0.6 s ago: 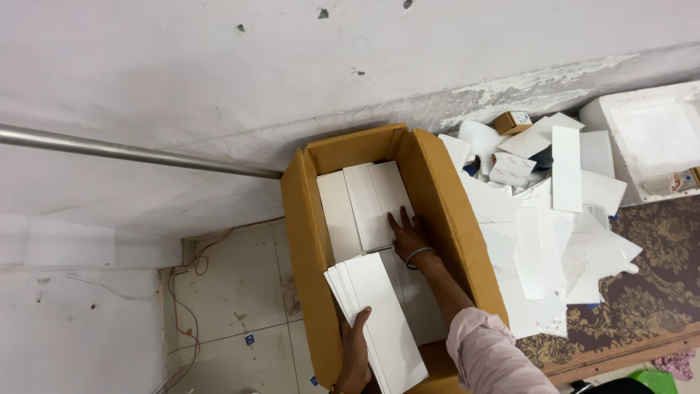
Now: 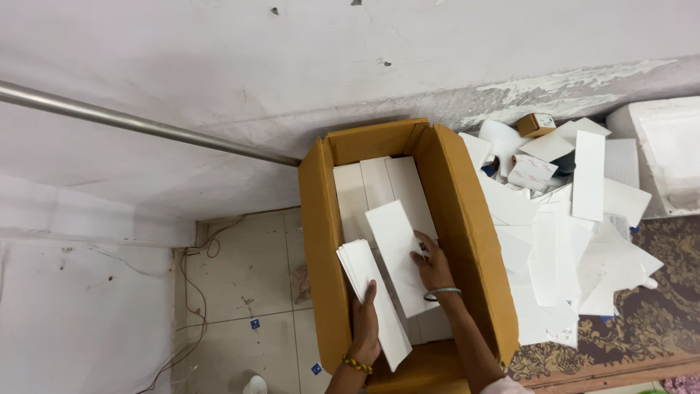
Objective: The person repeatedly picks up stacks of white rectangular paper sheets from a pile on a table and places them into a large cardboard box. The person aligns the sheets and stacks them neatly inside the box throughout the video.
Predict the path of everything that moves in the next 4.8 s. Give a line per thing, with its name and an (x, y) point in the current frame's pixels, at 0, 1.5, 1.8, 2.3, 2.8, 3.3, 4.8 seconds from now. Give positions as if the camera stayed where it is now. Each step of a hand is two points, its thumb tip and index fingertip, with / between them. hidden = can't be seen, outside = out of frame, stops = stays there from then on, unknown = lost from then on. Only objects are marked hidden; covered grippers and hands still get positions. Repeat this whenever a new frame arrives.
white rectangular sheet: (401, 257) (375, 195) (375, 195) hidden hidden hidden hidden
white rectangular sheet: hidden hidden (392, 277) (380, 195) (382, 195) (383, 201) (383, 201)
white rectangular sheet: hidden hidden hidden hidden hidden (395, 304) (421, 286)
right hand: (410, 254)/(413, 231) (392, 230)/(385, 231) (398, 278)/(396, 264) (374, 224)/(393, 195) (378, 218)/(393, 191) (405, 292)/(404, 284) (413, 306)/(428, 267)

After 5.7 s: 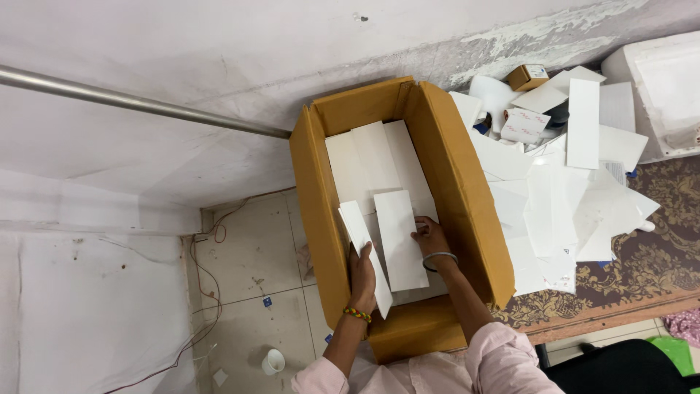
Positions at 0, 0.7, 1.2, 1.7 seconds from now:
stack of white rectangular sheets: (366, 257) (362, 252) (368, 253) (367, 243)
left hand: (368, 244)/(364, 240) (363, 236)/(356, 234) (364, 243)/(364, 242) (365, 231)/(362, 222)
right hand: (412, 236)/(412, 221) (380, 238)/(383, 193) (388, 235)/(395, 212) (406, 222)/(404, 218)

